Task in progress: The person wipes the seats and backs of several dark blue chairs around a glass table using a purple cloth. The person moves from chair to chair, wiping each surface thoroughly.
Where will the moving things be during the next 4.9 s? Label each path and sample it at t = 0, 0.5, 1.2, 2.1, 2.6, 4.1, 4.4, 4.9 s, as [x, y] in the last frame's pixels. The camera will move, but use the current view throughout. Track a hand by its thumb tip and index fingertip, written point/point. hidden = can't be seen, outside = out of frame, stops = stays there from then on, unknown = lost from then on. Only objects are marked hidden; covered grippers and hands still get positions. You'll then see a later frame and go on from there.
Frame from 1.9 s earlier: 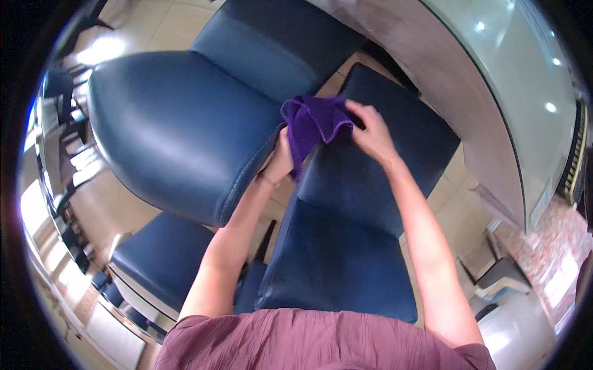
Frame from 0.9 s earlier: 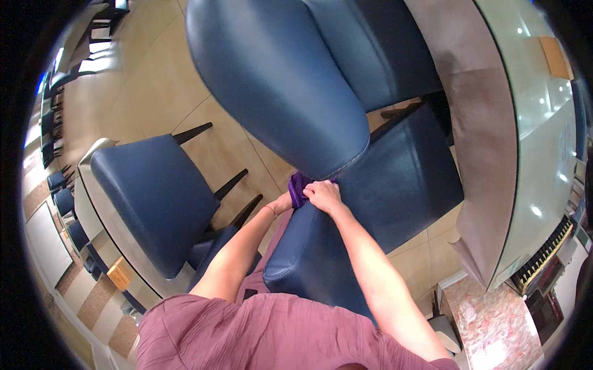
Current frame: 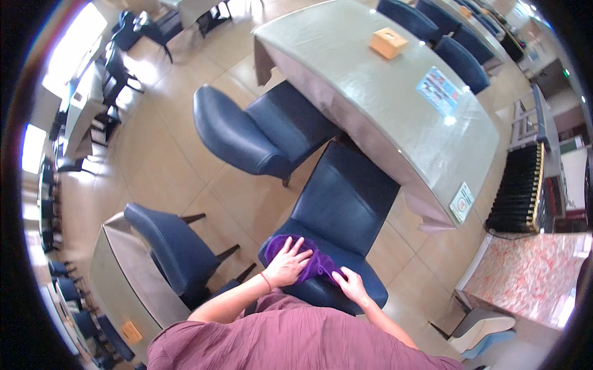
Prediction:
purple cloth: [310, 262] [317, 248] [323, 216] [314, 191] [223, 114] [219, 127] [231, 142] [219, 125]
dark blue chair: [332, 236] [331, 225] [338, 202] stops
left hand: [300, 271]/[309, 258] [304, 256]/[315, 246] [298, 215]/[316, 205] [299, 188]/[307, 179] [205, 132]/[214, 123] [222, 147]/[215, 145] [231, 162]/[225, 155] [214, 129]/[206, 116]
right hand: [333, 274]/[339, 277] [334, 271]/[342, 265] [325, 243]/[341, 231] [338, 184]/[342, 183] [252, 121]/[255, 123] [222, 136]/[216, 125] [228, 153]/[220, 142] [222, 133]/[230, 119]

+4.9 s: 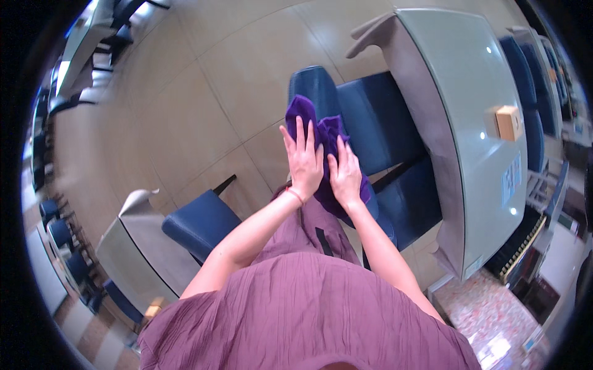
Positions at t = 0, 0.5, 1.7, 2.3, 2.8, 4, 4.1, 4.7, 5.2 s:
purple cloth: [327, 143] [336, 185] [323, 172] [325, 156] [326, 121] [318, 84] [311, 91] [324, 100] [302, 81]
left hand: [318, 146]/[310, 123] [357, 210]/[365, 189] [326, 165]/[332, 154] [329, 147]/[333, 148] [310, 131]/[322, 126] [311, 78]/[302, 88] [310, 80]/[306, 100] [323, 105]/[321, 109] [300, 86]/[309, 95]
right hand: [328, 156]/[342, 137] [359, 210]/[370, 198] [349, 186]/[351, 181] [342, 170]/[343, 172] [321, 157]/[330, 152] [311, 87]/[314, 80] [311, 86]/[312, 84] [327, 96]/[332, 101] [313, 75]/[316, 82]

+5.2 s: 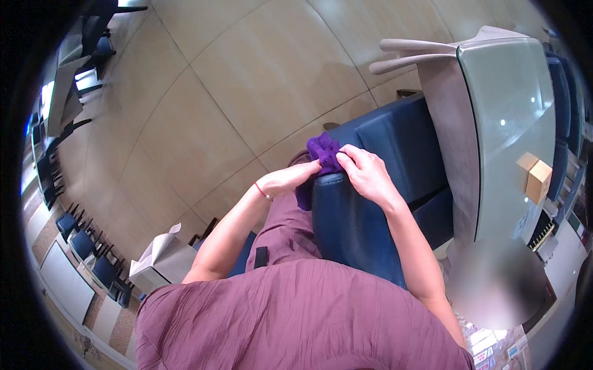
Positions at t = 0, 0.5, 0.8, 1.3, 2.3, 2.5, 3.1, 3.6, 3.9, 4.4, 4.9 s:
purple cloth: [324, 153] [316, 224] [333, 260] [288, 224] [342, 264] [335, 260] [351, 265] [333, 272] [362, 243] [356, 282] [356, 298]
left hand: [322, 162]/[332, 161] [315, 223]/[316, 197] [326, 242]/[328, 230] [321, 185]/[308, 166] [358, 233]/[375, 226] [343, 228]/[343, 209] [361, 231]/[385, 229] [325, 222]/[332, 199] [329, 204]/[346, 189] [359, 238]/[382, 234] [347, 257]/[341, 233]
right hand: [339, 154]/[342, 157] [333, 234]/[335, 230] [347, 273]/[342, 268] [310, 231]/[311, 227] [351, 276]/[346, 271] [368, 267]/[364, 264] [358, 277]/[353, 275] [357, 276]/[357, 279] [371, 267]/[384, 259] [370, 279]/[371, 281] [399, 288]/[403, 283]

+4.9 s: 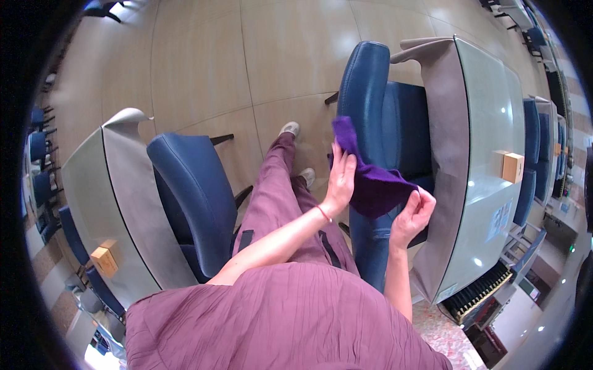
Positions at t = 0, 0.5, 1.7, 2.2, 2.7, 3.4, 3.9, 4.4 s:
purple cloth: [371, 183] [374, 199] [439, 119] [439, 119] [439, 119] [439, 119] [439, 119] [422, 133]
dark blue chair: [380, 125] [380, 125] [380, 125] [380, 125] [377, 128] [347, 134] [339, 137] [334, 134]
left hand: [350, 157]/[344, 139] [348, 199]/[354, 186] unknown
right hand: [415, 192]/[416, 190] [401, 204]/[398, 207] unknown

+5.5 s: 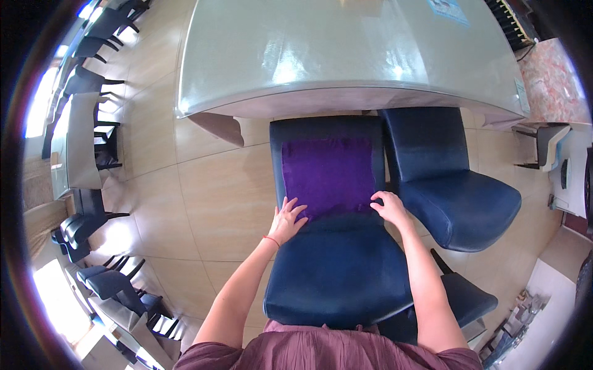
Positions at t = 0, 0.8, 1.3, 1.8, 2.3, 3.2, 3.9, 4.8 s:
purple cloth: [328, 176] [340, 121] [361, 138] [386, 129] [376, 158] [291, 133] [269, 204] [325, 228]
left hand: [304, 219]/[305, 206] [321, 139]/[321, 123] [345, 199]/[349, 177] [356, 164]/[358, 143] [367, 215]/[373, 194] [286, 128]/[280, 114] [290, 234]/[292, 231] [341, 241]/[341, 241]
right hand: [372, 205]/[373, 198] [337, 138]/[340, 124] [353, 181]/[359, 163] [364, 144]/[371, 130] [378, 198]/[386, 191] [307, 126]/[303, 116] [298, 229]/[290, 226] [363, 235]/[368, 228]

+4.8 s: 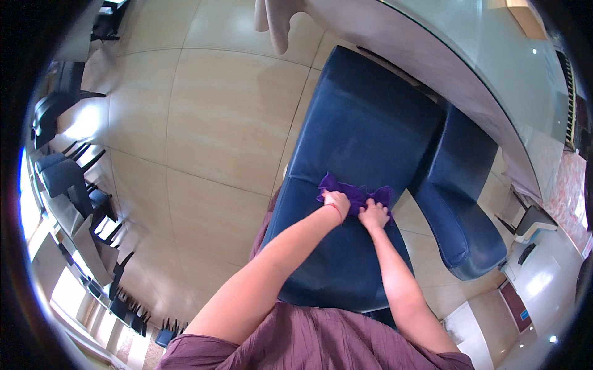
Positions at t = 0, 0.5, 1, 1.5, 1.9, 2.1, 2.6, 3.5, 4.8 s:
purple cloth: [357, 198] [332, 213] [370, 235] [389, 212] [381, 205] [374, 204] [381, 212] [349, 348] [332, 324]
dark blue chair: [347, 185] [347, 185] [375, 186] [384, 165] stops
left hand: [340, 206]/[338, 205] [315, 217]/[316, 211] [342, 252]/[350, 238] [354, 213]/[367, 196] [343, 205]/[357, 190] [338, 204]/[352, 189] [358, 191]/[362, 164] [389, 349]/[366, 338] [343, 322]/[351, 328]
right hand: [361, 209]/[368, 203] [347, 230]/[344, 222] [379, 248]/[380, 242] [389, 237]/[398, 231] [388, 227]/[397, 223] [386, 224]/[395, 222] [401, 232]/[423, 205] [342, 361]/[360, 344] [317, 331]/[316, 324]

